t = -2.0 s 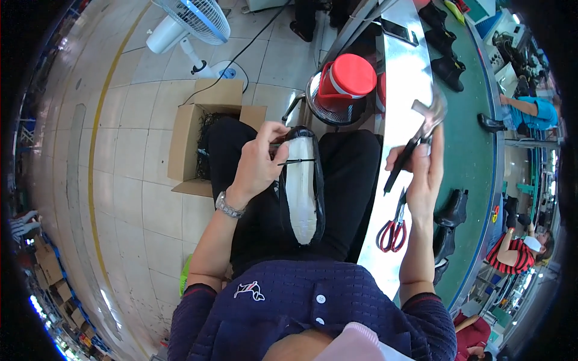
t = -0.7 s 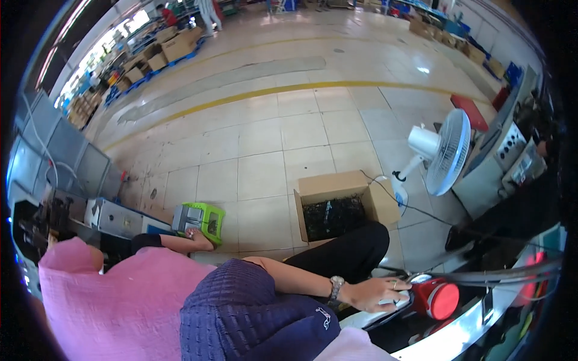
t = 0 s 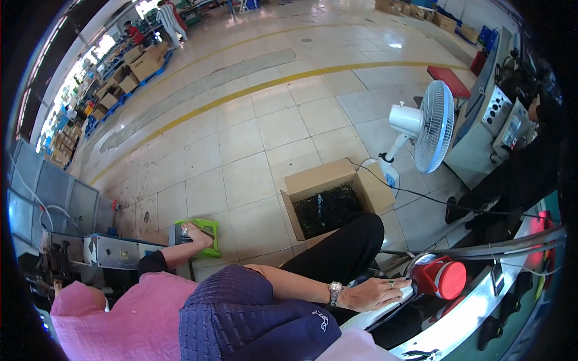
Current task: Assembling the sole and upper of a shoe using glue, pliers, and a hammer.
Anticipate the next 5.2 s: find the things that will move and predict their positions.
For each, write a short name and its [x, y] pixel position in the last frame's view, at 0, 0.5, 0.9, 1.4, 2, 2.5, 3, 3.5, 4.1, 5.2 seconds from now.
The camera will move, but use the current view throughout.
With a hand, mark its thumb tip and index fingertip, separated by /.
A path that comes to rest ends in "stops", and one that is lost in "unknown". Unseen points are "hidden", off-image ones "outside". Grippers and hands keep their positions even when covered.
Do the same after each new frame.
green-handled lasting pliers: [428, 354] [428, 354] [428, 354] [428, 354] [428, 354] [428, 354] [418, 355] [419, 339] [410, 337] [443, 335]
red-handled scissors: hidden [381, 347] [370, 336] [370, 338] outside stops
black boot upper on last with white insole: [379, 309] [361, 310] [358, 307] [368, 307] [361, 300] [373, 305] [409, 293] [403, 291] [398, 296] [398, 299]
left hand: [392, 304]/[395, 298] [392, 292]/[395, 289] [392, 294]/[393, 291] [397, 297]/[398, 295] [348, 207]/[355, 195] [384, 328]/[402, 325] [429, 307]/[432, 302] [413, 313]/[433, 291] [390, 317]/[424, 309] [394, 319]/[420, 314]
right hand: outside/[398, 360] outside/[347, 355] [359, 347]/[339, 348] [367, 341]/[341, 344] outside [404, 358]/outside [418, 353]/[415, 348] [409, 338]/[418, 323] [394, 339]/[414, 331] [419, 341]/[443, 327]

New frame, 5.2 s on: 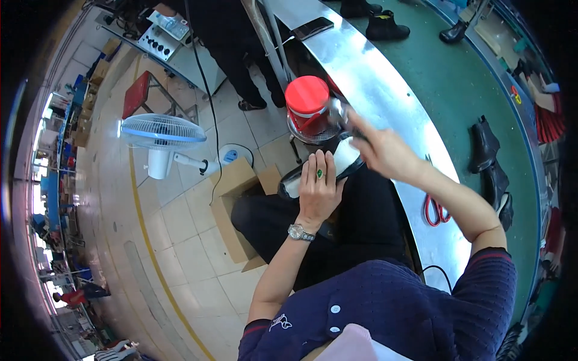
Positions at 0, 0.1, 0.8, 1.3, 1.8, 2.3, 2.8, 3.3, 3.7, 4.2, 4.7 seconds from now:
green-handled lasting pliers: [349, 124] [348, 145] [344, 135] [338, 150] [344, 172] [353, 176] [331, 145] [328, 158] [321, 157] [314, 165] [297, 158]
black boot upper on last with white insole: [325, 165] [326, 164] [326, 165] [326, 165] [331, 165] [337, 164] [333, 162] [335, 160] [334, 160] stops
left hand: [340, 179]/[328, 153] [341, 177]/[329, 153] [342, 173]/[327, 150] [341, 175]/[328, 156] [318, 160]/[311, 142] [334, 187]/[322, 157] [329, 181]/[316, 159] [330, 178]/[318, 163] [331, 180]/[317, 163] [316, 189]/[298, 163] [314, 192]/[276, 161]
right hand: [360, 151]/[343, 120] [359, 160]/[346, 130] [352, 156]/[343, 125] [352, 164]/[337, 132] [356, 182]/[343, 167] [359, 188]/[348, 168] [347, 166]/[329, 134] [347, 170]/[324, 139] [340, 170]/[317, 136] [333, 174]/[313, 142] [321, 182]/[303, 150]

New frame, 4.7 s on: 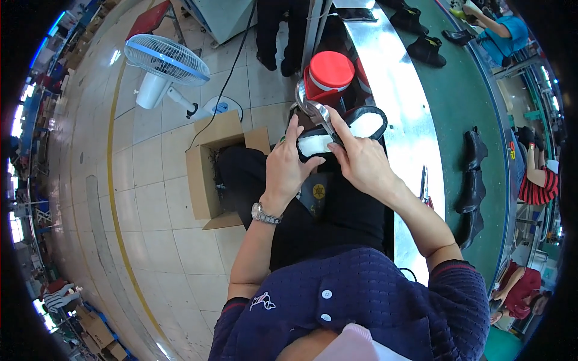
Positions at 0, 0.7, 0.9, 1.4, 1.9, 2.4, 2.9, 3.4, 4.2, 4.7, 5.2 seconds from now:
green-handled lasting pliers: [323, 120] [345, 159] [310, 179] [301, 193] [315, 194] [301, 151] [302, 161] [301, 176] [322, 205] [308, 194] [292, 207]
black boot upper on last with white insole: [338, 137] [312, 186] [298, 182] [306, 186] stops
left hand: [321, 161]/[296, 116] [316, 209]/[284, 174] [287, 193]/[277, 183] [291, 203]/[287, 198] [288, 176]/[294, 165] [298, 177]/[291, 163] [300, 177]/[292, 161] [304, 190]/[294, 165] [284, 196]/[297, 183] [300, 206]/[296, 190] [292, 212]/[302, 197]
right hand: [336, 152]/[329, 115] [354, 183]/[348, 140] [333, 197]/[317, 163] [339, 204]/[306, 187] [336, 209]/[309, 187] [326, 153]/[286, 140] [319, 168]/[288, 145] [325, 182]/[290, 160] [341, 203]/[307, 211] [333, 188]/[288, 184] [323, 206]/[284, 192]

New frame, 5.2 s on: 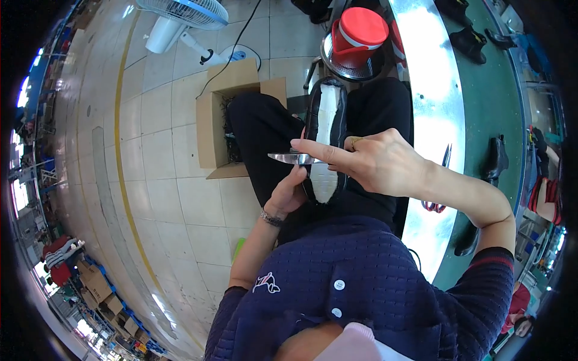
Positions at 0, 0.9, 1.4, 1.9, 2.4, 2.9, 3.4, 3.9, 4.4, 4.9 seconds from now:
green-handled lasting pliers: [313, 159] [321, 204] [328, 167] [322, 105] [335, 127] [354, 99] [427, 118] [431, 125] stops
black boot upper on last with white insole: [326, 141] [330, 140] [329, 140] [328, 142] [327, 141] [329, 141] [325, 140] [387, 111] hidden hidden
left hand: [306, 168]/[318, 152] [331, 190]/[328, 173] [337, 197]/[337, 178] [338, 198]/[337, 180] [335, 199]/[335, 181] [338, 197]/[337, 175] [333, 195]/[330, 181] [383, 189]/[360, 164] [293, 120]/[274, 103] [288, 113]/[266, 97]
right hand: [343, 165]/[302, 142] [345, 197]/[299, 202] [355, 169]/[303, 158] [346, 124]/[308, 95] [359, 143]/[323, 110] [363, 122]/[350, 83] [425, 131]/[439, 102] [385, 167]/[403, 117] [482, 116]/[489, 112] [383, 3]/outside

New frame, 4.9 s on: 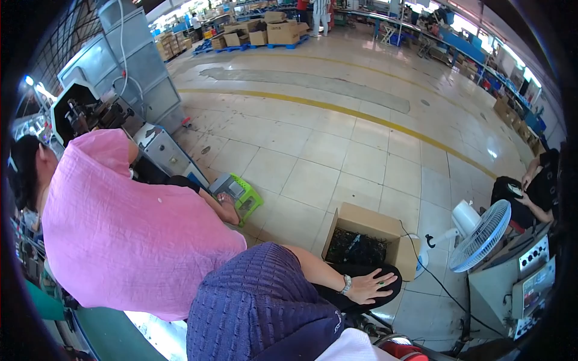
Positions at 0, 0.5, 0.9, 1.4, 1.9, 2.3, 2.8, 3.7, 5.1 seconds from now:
black boot upper on last with white insole: hidden hidden hidden outside [392, 332] [395, 323] [382, 314] [374, 289] [351, 335]
left hand: [373, 303]/[392, 292] [375, 303]/[394, 294] [371, 299]/[384, 293] outside [337, 346]/[399, 325] [348, 336]/[408, 311] [348, 325]/[399, 297] [337, 305]/[383, 276] [339, 340]/[368, 322]

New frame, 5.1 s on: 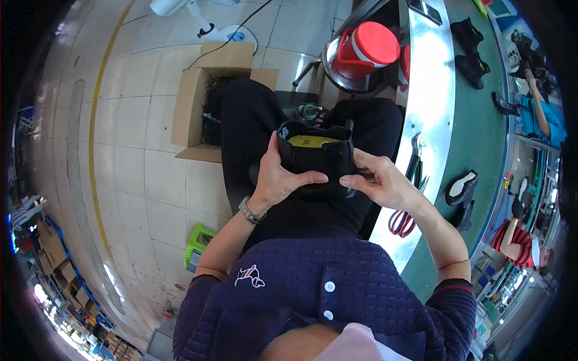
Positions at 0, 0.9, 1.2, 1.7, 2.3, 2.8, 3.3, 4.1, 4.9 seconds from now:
green-handled lasting pliers: [416, 153] [416, 153] [416, 153] [416, 153] [416, 153] [416, 153] [416, 153] [378, 139] [357, 127]
black boot upper on last with white insole: [316, 161] [251, 164] [257, 188] [264, 187] [244, 179] [250, 187] [272, 140] [318, 155] [321, 152]
left hand: [325, 180]/[297, 131] [249, 177]/[229, 101] [266, 175]/[250, 135] [278, 172]/[257, 141] [206, 168]/[221, 114] [251, 181]/[235, 128] [268, 189]/[249, 129] [320, 140]/[310, 118] [313, 100]/[315, 87]
right hand: [342, 180]/[338, 157] [281, 224]/[277, 147] [277, 220]/[271, 162] [269, 229]/[286, 191] [274, 240]/[261, 156] [269, 216]/[266, 152] [336, 159]/[334, 132] [378, 165]/[372, 136] [353, 141]/[349, 110]

